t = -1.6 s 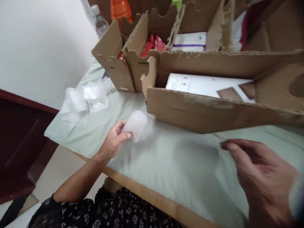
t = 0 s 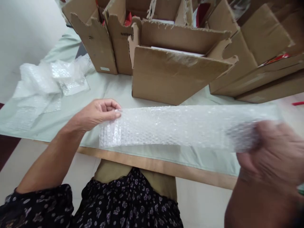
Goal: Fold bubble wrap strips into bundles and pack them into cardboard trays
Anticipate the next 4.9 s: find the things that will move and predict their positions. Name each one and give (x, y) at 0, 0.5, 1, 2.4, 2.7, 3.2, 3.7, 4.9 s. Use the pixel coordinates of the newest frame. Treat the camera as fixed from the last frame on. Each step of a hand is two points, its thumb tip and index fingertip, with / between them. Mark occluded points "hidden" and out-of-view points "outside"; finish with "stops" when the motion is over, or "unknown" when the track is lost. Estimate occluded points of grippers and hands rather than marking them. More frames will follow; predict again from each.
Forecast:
clear bubble wrap strip: (188, 127) (158, 130) (164, 131) (154, 131) (157, 131) (153, 130) stops
left hand: (124, 116)/(121, 114) (130, 133)/(133, 129) (135, 129)/(132, 125) (140, 140)/(138, 139) (147, 138)/(155, 126) (137, 135)/(140, 117) (157, 141)/(159, 120) (123, 149)/(129, 132)

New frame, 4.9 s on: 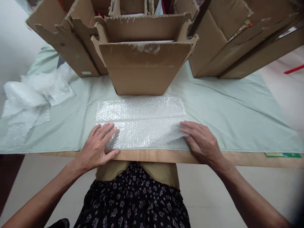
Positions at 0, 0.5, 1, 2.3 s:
clear bubble wrap strip: (141, 122) (144, 120) (143, 119) (131, 125)
left hand: (116, 146)/(117, 128) (99, 128)/(100, 129) (103, 114)/(100, 116) (96, 95)/(98, 87)
right hand: (186, 133)/(180, 131) (192, 133)/(191, 124) (183, 120)/(183, 122) (155, 143)/(150, 130)

